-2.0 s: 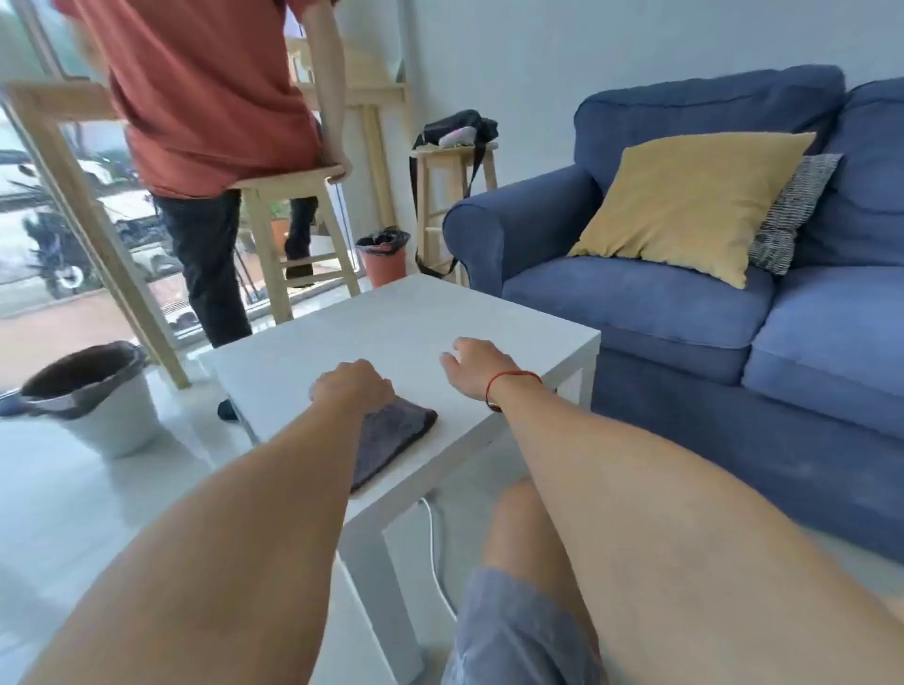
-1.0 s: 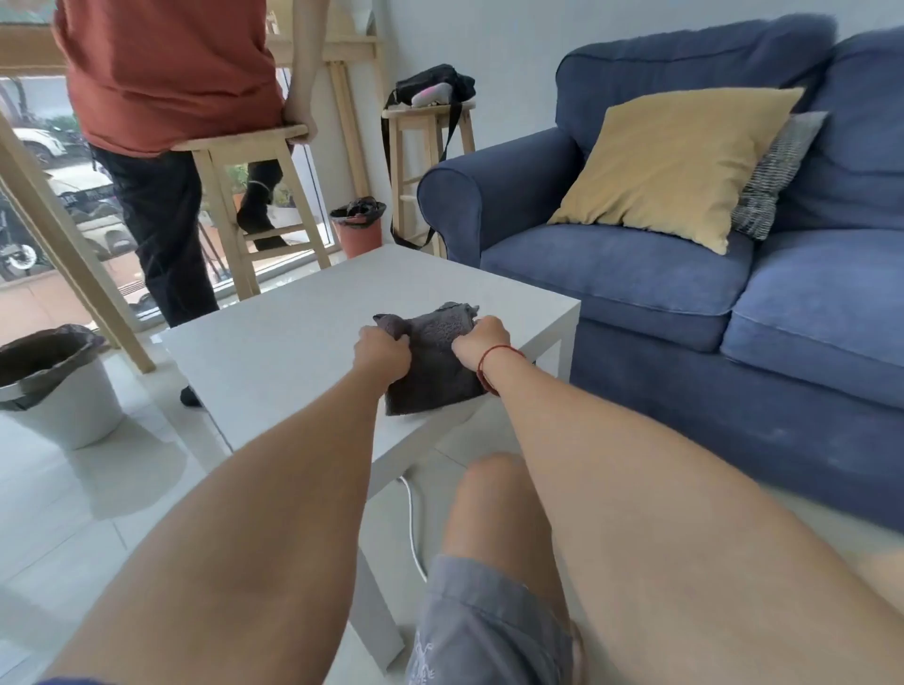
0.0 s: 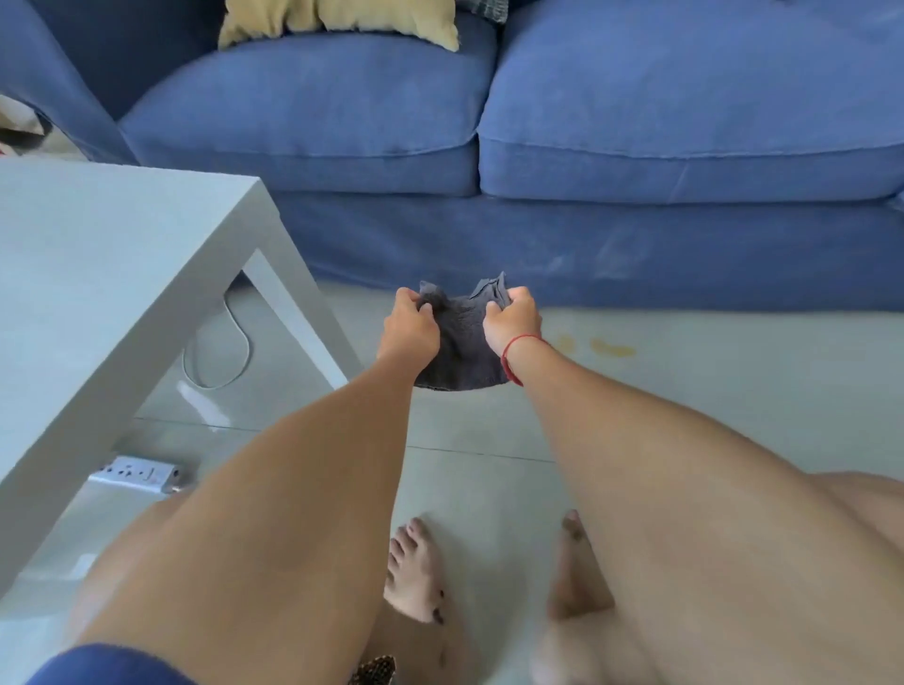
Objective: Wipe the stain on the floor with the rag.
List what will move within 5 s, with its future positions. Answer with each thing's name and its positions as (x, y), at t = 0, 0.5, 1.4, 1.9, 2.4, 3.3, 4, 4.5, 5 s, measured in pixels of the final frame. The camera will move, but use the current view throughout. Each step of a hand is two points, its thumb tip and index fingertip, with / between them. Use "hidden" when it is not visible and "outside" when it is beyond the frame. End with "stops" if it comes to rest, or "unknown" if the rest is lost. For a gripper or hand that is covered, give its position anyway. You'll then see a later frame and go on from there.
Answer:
dark gray rag: (462, 339) (468, 391) (470, 345) (505, 365) (457, 341) (462, 349) (523, 339) (541, 365) (499, 340)
left hand: (423, 305)/(419, 304) (432, 364)/(418, 363) (411, 368)/(396, 348) (411, 367)/(395, 348) (412, 366)/(396, 347) (414, 367)/(396, 348) (451, 354)/(438, 335) stops
right hand: (497, 300)/(501, 301) (487, 367)/(508, 350) (437, 345)/(451, 325) (482, 368)/(485, 354) (431, 350)/(427, 334) (437, 358)/(433, 342) (492, 338)/(495, 318) (516, 366)/(513, 349) (467, 338)/(470, 320)

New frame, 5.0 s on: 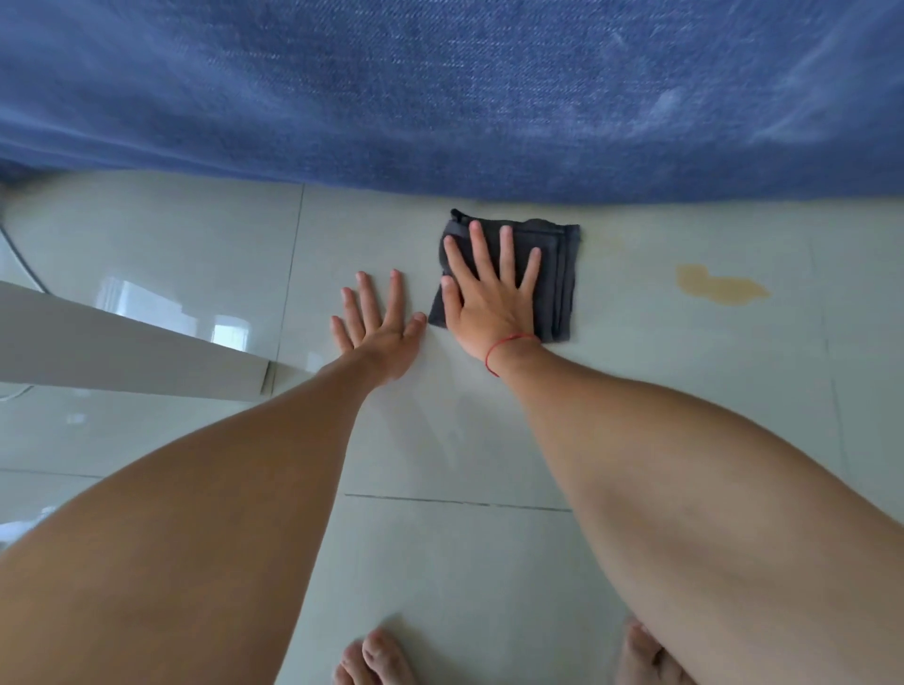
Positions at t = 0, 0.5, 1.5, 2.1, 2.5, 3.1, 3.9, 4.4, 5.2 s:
dark gray rag: (506, 277) (693, 386) (719, 314) (671, 325) (717, 299) (681, 323) (560, 321) (541, 268) (742, 343)
left hand: (419, 312)/(394, 272) (517, 292)/(499, 247) (512, 294)/(498, 254) (514, 294)/(501, 254) (510, 294)/(499, 254) (426, 302)/(396, 263) (416, 304)/(396, 265) (371, 304)/(351, 268) (478, 306)/(457, 265)
right hand: (449, 280)/(452, 242) (644, 373)/(648, 332) (654, 289)/(694, 255) (625, 325)/(624, 288) (653, 269)/(687, 239) (613, 323)/(640, 278) (516, 344)/(511, 307) (477, 268)/(488, 228) (682, 329)/(700, 291)

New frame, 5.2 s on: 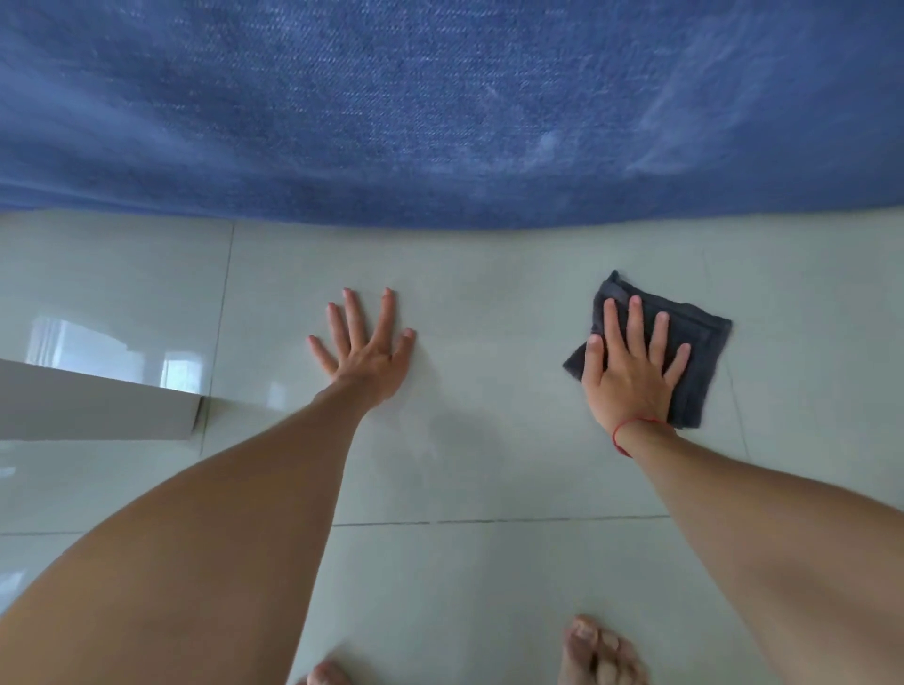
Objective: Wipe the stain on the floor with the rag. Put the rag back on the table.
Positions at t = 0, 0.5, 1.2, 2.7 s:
dark gray rag: (651, 350) (495, 308) (489, 355) hidden
left hand: (411, 329)/(390, 291) (409, 329)/(392, 289) (476, 355)/(426, 348) unknown
right hand: (599, 340)/(614, 305) (439, 319)/(439, 280) (510, 342)/(544, 343) unknown

